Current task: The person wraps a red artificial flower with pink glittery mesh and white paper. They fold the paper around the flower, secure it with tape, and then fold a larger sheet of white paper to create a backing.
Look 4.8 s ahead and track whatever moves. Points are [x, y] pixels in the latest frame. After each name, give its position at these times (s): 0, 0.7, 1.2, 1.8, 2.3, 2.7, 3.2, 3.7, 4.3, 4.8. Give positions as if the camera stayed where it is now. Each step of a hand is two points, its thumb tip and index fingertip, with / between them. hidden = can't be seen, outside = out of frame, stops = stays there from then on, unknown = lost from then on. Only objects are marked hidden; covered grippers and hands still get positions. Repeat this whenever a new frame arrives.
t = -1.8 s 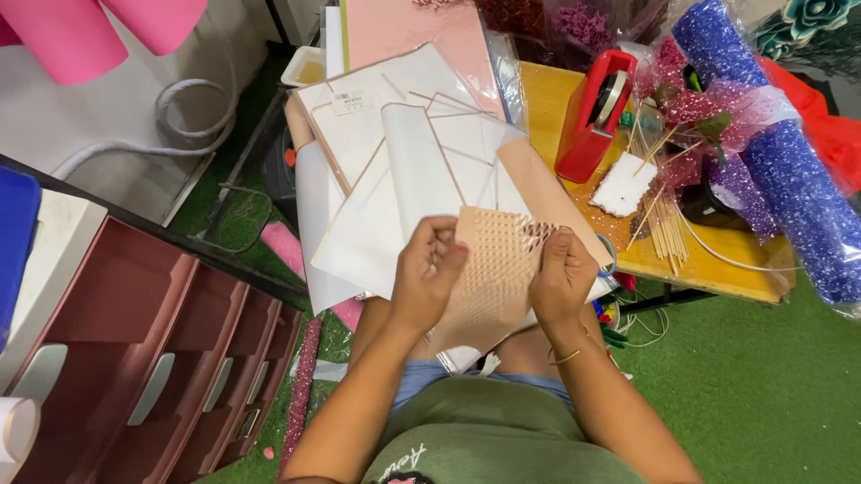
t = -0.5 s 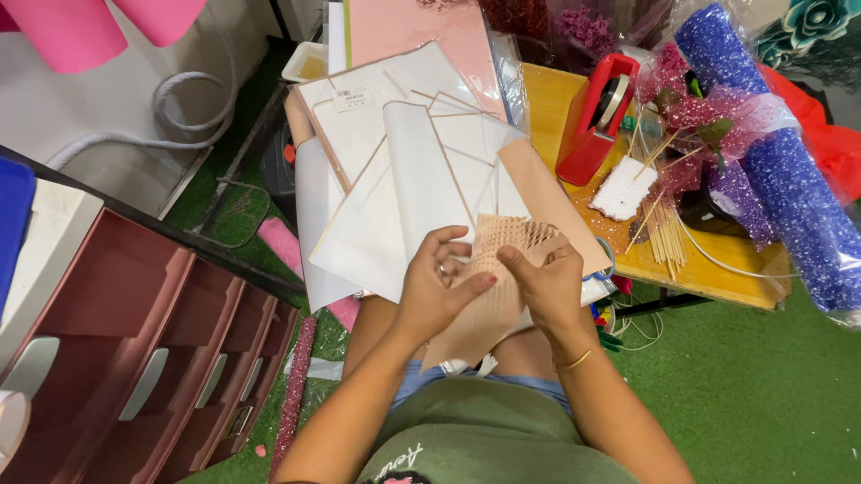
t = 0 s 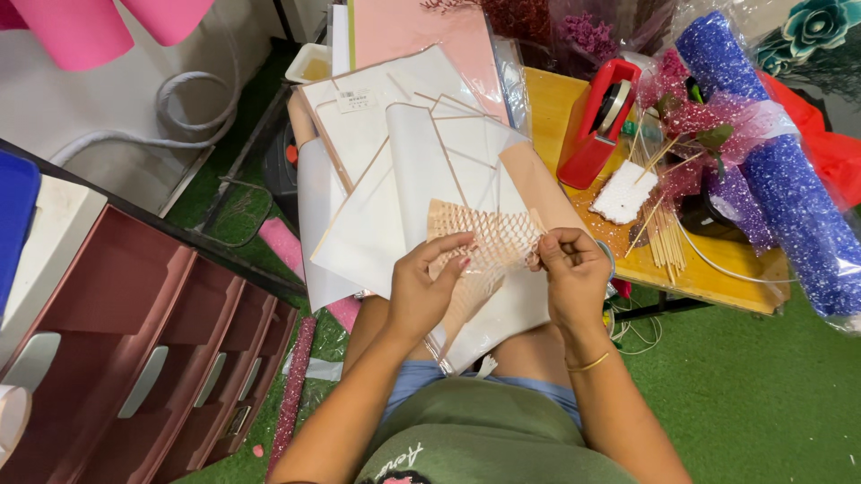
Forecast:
tan honeycomb paper sheet: [482, 255] [492, 257] [488, 264] [486, 253] [479, 255] [503, 228] [488, 219] [458, 230] [444, 247] [443, 235]
left hand: [468, 258]/[474, 234] [469, 277]/[454, 271] [484, 299]/[483, 266] [476, 288]/[472, 250] [477, 293]/[459, 238] [469, 292]/[462, 276] [468, 289]/[456, 282] [465, 293]/[466, 263] [454, 297]/[452, 267] [443, 292]/[446, 254]
right hand: [547, 234]/[546, 237] [475, 278]/[492, 270] [499, 254]/[503, 258] [535, 243]/[531, 240] [513, 272]/[505, 256] [517, 277]/[526, 279] [482, 281]/[501, 263] [521, 272]/[519, 272] [559, 243]/[560, 241] [612, 202]/[629, 211]

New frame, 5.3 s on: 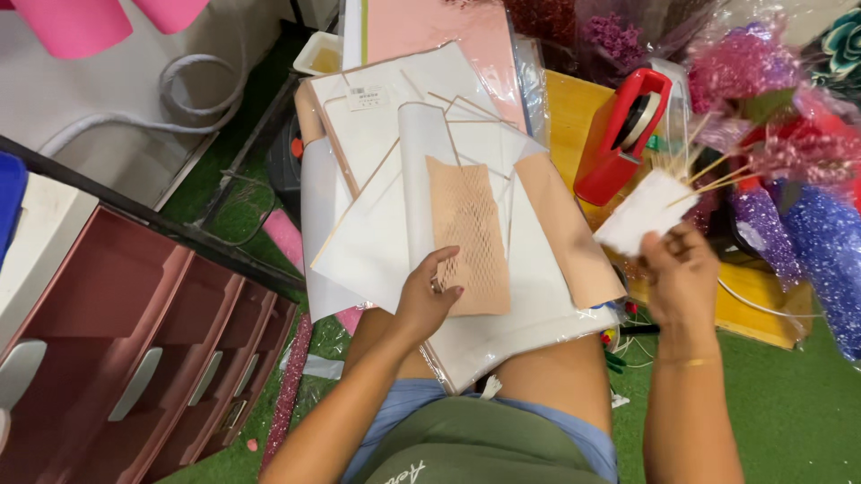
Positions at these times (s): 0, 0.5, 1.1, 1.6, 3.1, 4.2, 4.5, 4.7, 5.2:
tan honeycomb paper sheet: [467, 238] [468, 226] [469, 241] [480, 237] [474, 234] [480, 236] [480, 238] [494, 196] [487, 232]
red artificial rose with pink mesh on foam base: [727, 151] [477, 208] [461, 220] [476, 206] [484, 210] [476, 215] [478, 219] [488, 229] [490, 234]
pink glittery mesh square: hidden [512, 150] [498, 148] [684, 202] stops
left hand: [457, 288]/[456, 250] [447, 267]/[442, 249] [452, 297]/[437, 264] [466, 293]/[452, 254] [448, 272]/[455, 266] [474, 295]/[462, 275] [468, 297]/[455, 277] [464, 308]/[451, 284] [462, 310]/[445, 294]
right hand: [647, 238]/[667, 230] [486, 291]/[495, 276] [513, 173]/[508, 149] [549, 142]/[549, 123] [497, 295]/[501, 286] [497, 296]/[498, 305] [500, 299]/[493, 303] [491, 305]/[494, 307] [489, 309]/[487, 311]

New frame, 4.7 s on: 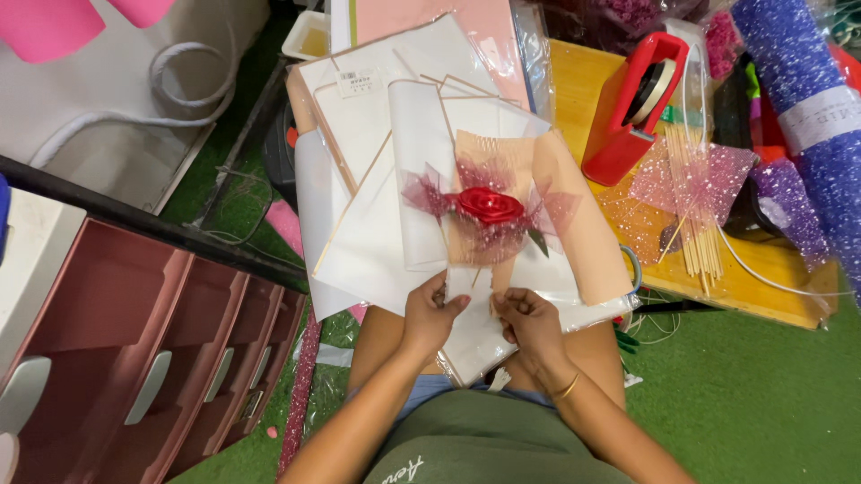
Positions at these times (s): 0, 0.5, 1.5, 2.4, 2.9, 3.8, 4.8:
tan honeycomb paper sheet: [492, 181] [487, 220] [501, 226] [525, 157] [585, 132] [685, 189] outside
red artificial rose with pink mesh on foam base: [484, 222] [484, 227] [479, 219] [491, 214] [514, 206] [559, 249] [802, 197]
left hand: [466, 299]/[453, 275] [464, 301]/[446, 285] [467, 295]/[453, 276] [465, 299]/[441, 273] [500, 291]/[452, 254] [511, 297]/[480, 249] [651, 219]/[658, 224]
right hand: [493, 295]/[497, 296] [491, 300]/[489, 300] [496, 289]/[493, 289] [494, 300]/[496, 291] [504, 317]/[507, 284] [749, 220]/[738, 243] [632, 122]/[633, 130]

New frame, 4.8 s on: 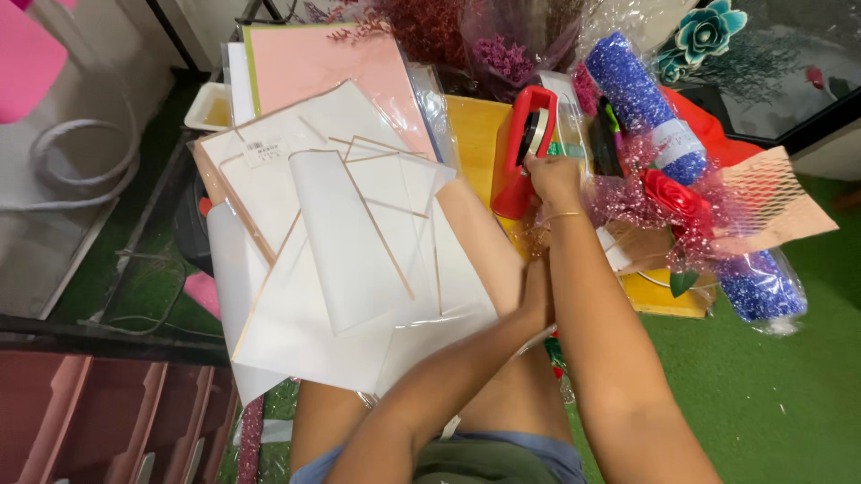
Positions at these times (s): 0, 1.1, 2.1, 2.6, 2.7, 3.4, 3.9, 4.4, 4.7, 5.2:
tan honeycomb paper sheet: [760, 204] [761, 168] [719, 162] [500, 126] [502, 133] [679, 107] [532, 133] [446, 203] [397, 220] [389, 231]
red artificial rose with pink mesh on foam base: [666, 208] [630, 177] [594, 174] [455, 153] [445, 146] [522, 175] [509, 234] [441, 221] [393, 239] [388, 249]
left hand: [556, 242]/[564, 245] [561, 271]/[555, 220] [528, 264]/[513, 215] [489, 261]/[500, 222] [494, 284]/[513, 236] [506, 272]/[456, 231] [484, 304]/[459, 276] [351, 296]/[319, 273] [362, 321]/[342, 289] [363, 334]/[356, 309]
right hand: [525, 159]/[528, 165] [580, 256]/[596, 258] [512, 213]/[520, 187] [549, 249]/[552, 252] [546, 241]/[547, 245] [512, 272]/[518, 291] [491, 294]/[494, 286] [457, 285]/[454, 285] [416, 299]/[422, 296] [413, 311]/[420, 312]

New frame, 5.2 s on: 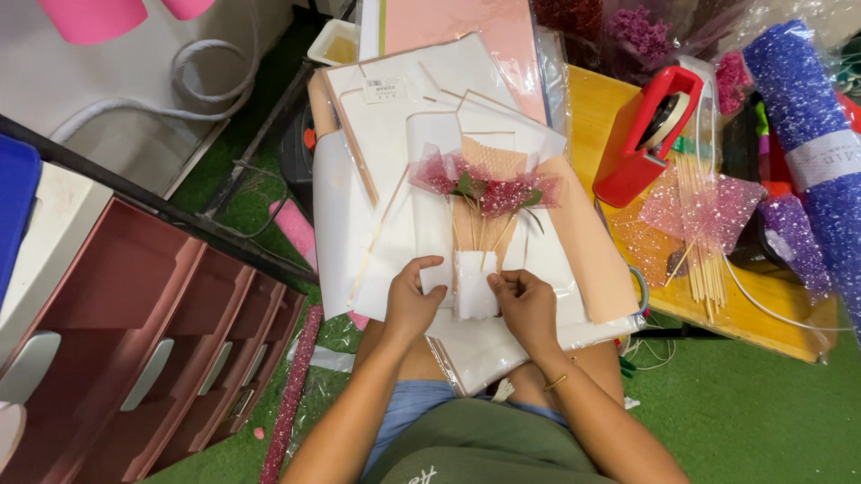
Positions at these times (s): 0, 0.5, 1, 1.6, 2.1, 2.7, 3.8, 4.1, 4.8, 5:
folded white gold-edged wrapping sheet: [444, 202] [442, 205] [441, 207] [454, 206] [453, 206] [454, 203] [445, 204] [448, 201] [453, 182] [453, 180]
left hand: [439, 288]/[437, 264] [459, 272]/[443, 265] [474, 277]/[431, 245] [470, 281]/[443, 251] [467, 281]/[443, 252] [468, 280]/[443, 252] [447, 282]/[445, 278] [453, 279]/[438, 278] [457, 284]/[443, 283] [449, 282]/[435, 285]
right hand: [493, 278]/[498, 281] [494, 279]/[499, 283] [493, 278]/[497, 282] [517, 283]/[521, 288] [505, 279]/[500, 282] [496, 287]/[493, 290] [492, 285]/[497, 287] stops

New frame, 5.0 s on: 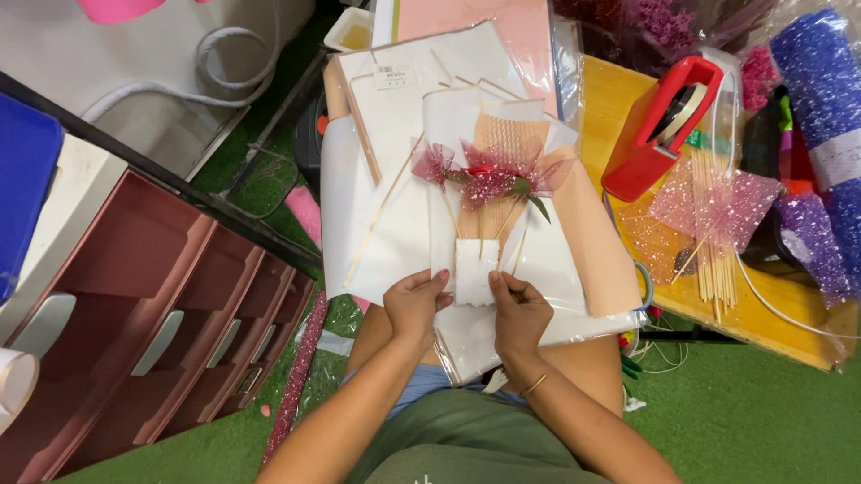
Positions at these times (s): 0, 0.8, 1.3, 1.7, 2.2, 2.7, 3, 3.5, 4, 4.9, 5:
tan honeycomb paper sheet: [503, 172] [509, 168] [511, 166] [523, 169] [610, 138] [681, 267] [690, 273] [729, 226] outside outside outside
red artificial rose with pink mesh on foam base: [487, 199] [493, 190] [488, 191] [490, 191] [517, 184] [567, 273] [578, 269] [615, 222] [856, 286] [840, 248] [825, 226]
folded white gold-edged wrapping sheet: [457, 168] [466, 158] [467, 153] [476, 145] [563, 78] [685, 177] [711, 189] [712, 138] outside outside outside
left hand: [449, 270]/[436, 273] [459, 264]/[450, 266] [486, 283]/[452, 267] [498, 286]/[448, 265] [479, 275]/[443, 243] [482, 284]/[458, 257] [496, 285]/[478, 252] [527, 279]/[510, 236] [656, 280]/[644, 233] [693, 288]/[697, 231] [692, 284]/[687, 228]
right hand: [491, 272]/[499, 276] [494, 268]/[501, 273] [488, 265]/[497, 270] [515, 267]/[495, 272] [480, 318]/[485, 278] [777, 144]/[801, 102] [759, 115]/[782, 112] outside [632, 226]/[633, 218] [690, 307]/[688, 301] [700, 309]/[696, 305]

